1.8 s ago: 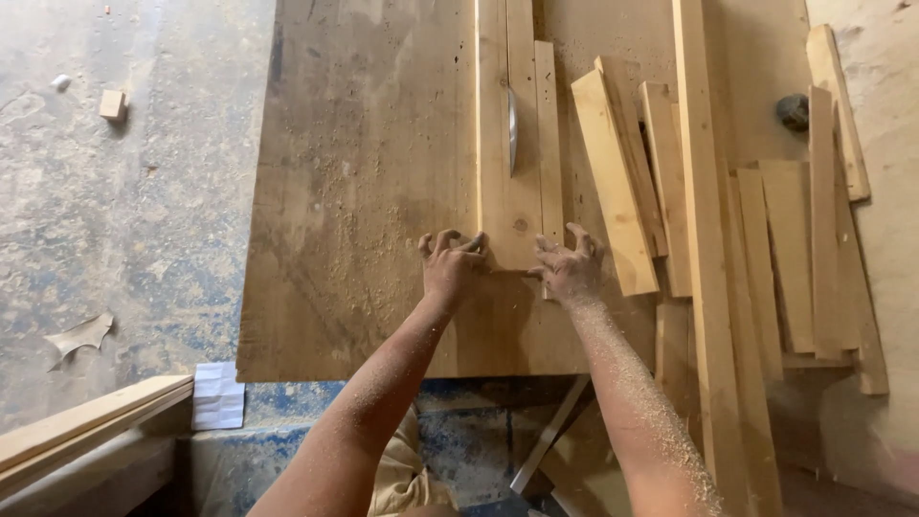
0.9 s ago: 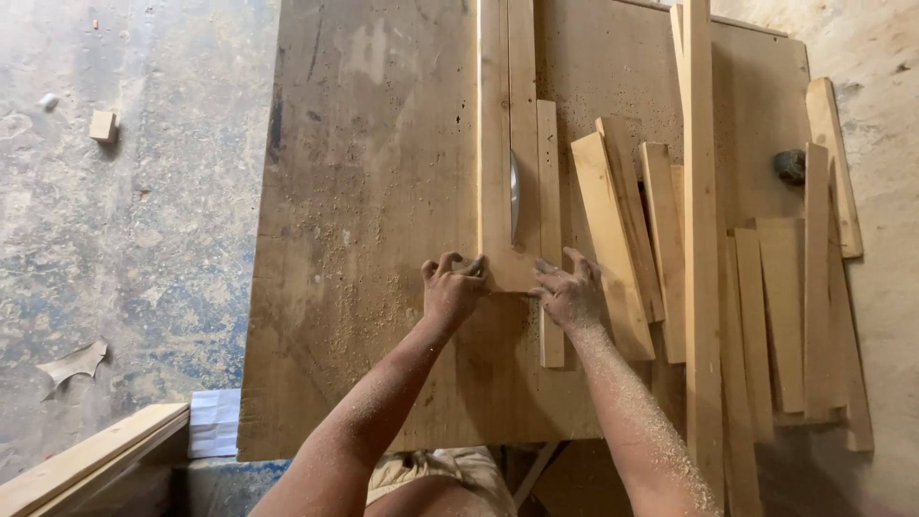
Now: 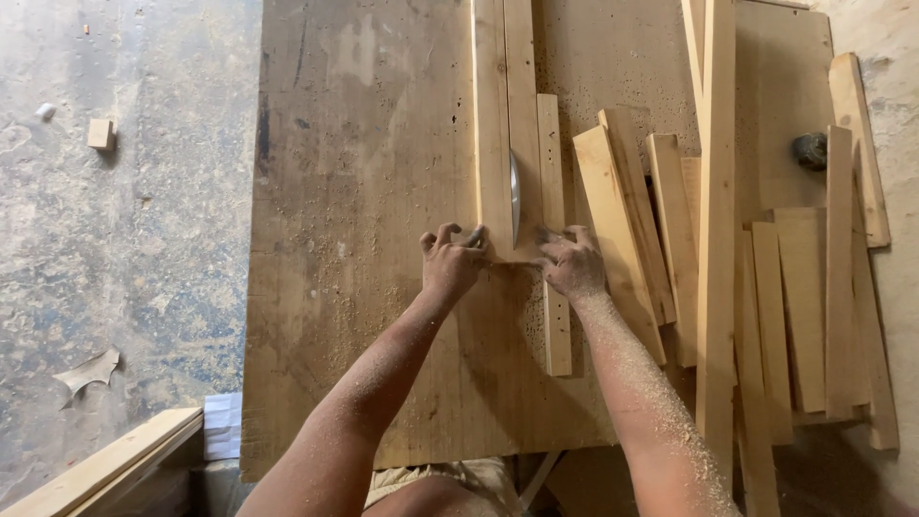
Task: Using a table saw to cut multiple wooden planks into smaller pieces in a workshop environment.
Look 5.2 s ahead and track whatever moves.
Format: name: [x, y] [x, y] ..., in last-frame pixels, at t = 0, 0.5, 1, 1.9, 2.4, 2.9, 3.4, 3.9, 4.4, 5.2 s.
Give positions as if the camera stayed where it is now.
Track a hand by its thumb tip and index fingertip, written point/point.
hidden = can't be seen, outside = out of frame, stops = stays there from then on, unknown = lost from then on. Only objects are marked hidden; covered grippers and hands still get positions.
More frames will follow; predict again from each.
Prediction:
long wide wooden plank: [492, 129] [491, 121] [492, 117] [487, 108] [482, 93] [478, 76] [477, 70] [468, 63] [469, 71] [383, 127]
long sawn wooden strip: hidden hidden [523, 114] [518, 98] [514, 62] [511, 37] [508, 20] outside outside [519, 38]
left hand: [485, 264]/[485, 254] [488, 256]/[485, 245] [488, 247]/[487, 237] [482, 247]/[484, 232] [478, 244]/[480, 225] [478, 243]/[479, 223] [477, 240]/[475, 226] [457, 212]/[459, 209] [454, 197]/[447, 199] [316, 315]/[307, 314]
right hand: [540, 261]/[543, 249] [544, 253]/[541, 241] [547, 247]/[545, 243] [546, 221]/[539, 215] [538, 193]/[526, 177] [522, 164]/[521, 145] [520, 130]/[518, 111] [534, 69]/[539, 73] [608, 43]/[625, 37] [503, 163]/[536, 164]

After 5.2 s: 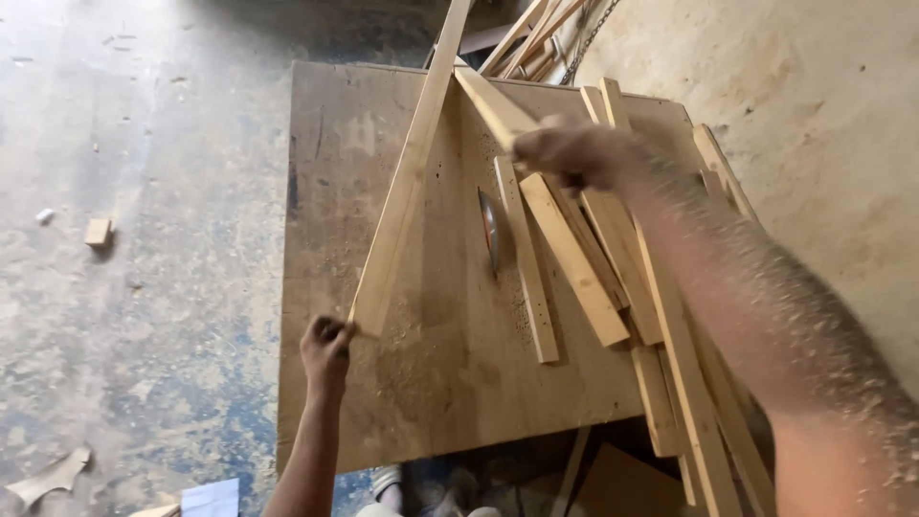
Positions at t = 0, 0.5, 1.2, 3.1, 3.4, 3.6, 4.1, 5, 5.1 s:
long wide wooden plank: [409, 169] [399, 323] [469, 408] [753, 390] [753, 390] [753, 390] [607, 486] [398, 401] [397, 402]
long sawn wooden strip: [495, 112] [440, 296] [448, 366] [477, 355] [477, 355] [477, 355] [477, 355] [431, 363] [443, 379]
left hand: [352, 325]/[343, 327] outside outside unknown
right hand: [510, 158]/[527, 164] outside/[449, 444] outside [729, 470]/[721, 460] [747, 447]/[737, 458] [716, 456]/[711, 464] [806, 451]/[806, 503] outside outside

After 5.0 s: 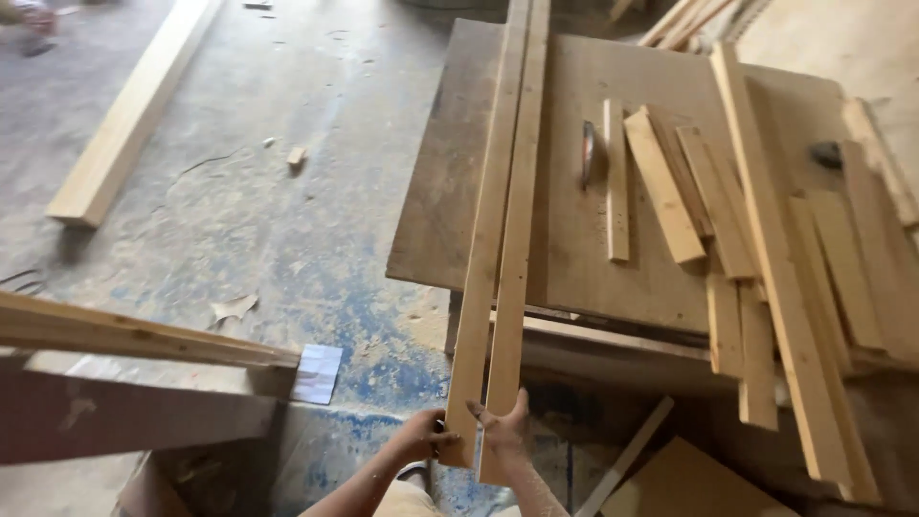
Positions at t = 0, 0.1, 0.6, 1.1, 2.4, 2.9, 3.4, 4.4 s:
long wide wooden plank: [488, 230] [487, 233] [481, 301] [474, 320] [453, 212] stops
long sawn wooden strip: [518, 230] [526, 242] [507, 298] [483, 313] [468, 217] stops
pair of long wooden battens: [773, 251] [773, 251] [773, 251] [773, 251] [781, 255] [762, 248] [802, 250] [532, 187]
left hand: [457, 435]/[459, 428] [461, 438]/[460, 424] [470, 503]/[474, 488] [451, 496]/[461, 507] unknown
right hand: [469, 399]/[524, 389] [488, 411]/[517, 394] outside/[500, 489] outside/[481, 494] [773, 382]/[862, 360] [790, 392]/[826, 376] [819, 393]/[854, 381] [514, 265]/[516, 266]

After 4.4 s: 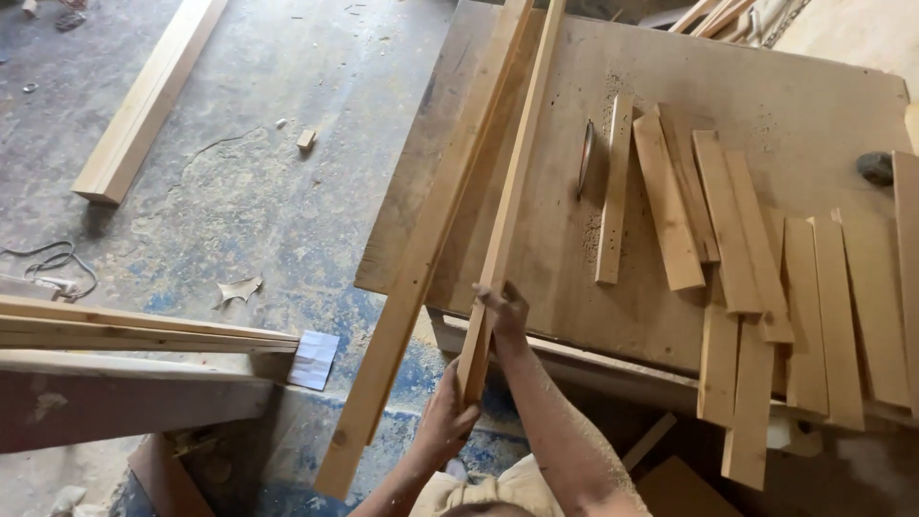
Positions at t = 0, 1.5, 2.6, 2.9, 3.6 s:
pair of long wooden battens: [514, 194] [475, 204] stops
medium wooden slat: [750, 395] [750, 395] [769, 355] [734, 327] [632, 271]
medium wooden slat: [718, 359] [718, 359] [718, 359] [722, 278] [626, 250]
short wooden plank: [725, 223] [722, 212] [759, 201] stops
short wooden plank: [758, 244] [750, 226] [791, 209] stops
left hand: [475, 406]/[465, 358] [559, 359]/[544, 337] [529, 333]/[521, 315] [484, 349]/[480, 329] [376, 350]/[377, 337]
right hand: [476, 287]/[481, 287] [710, 303]/[775, 261] [748, 392]/[756, 387] [682, 363]/[753, 353] [614, 360]/[634, 321]

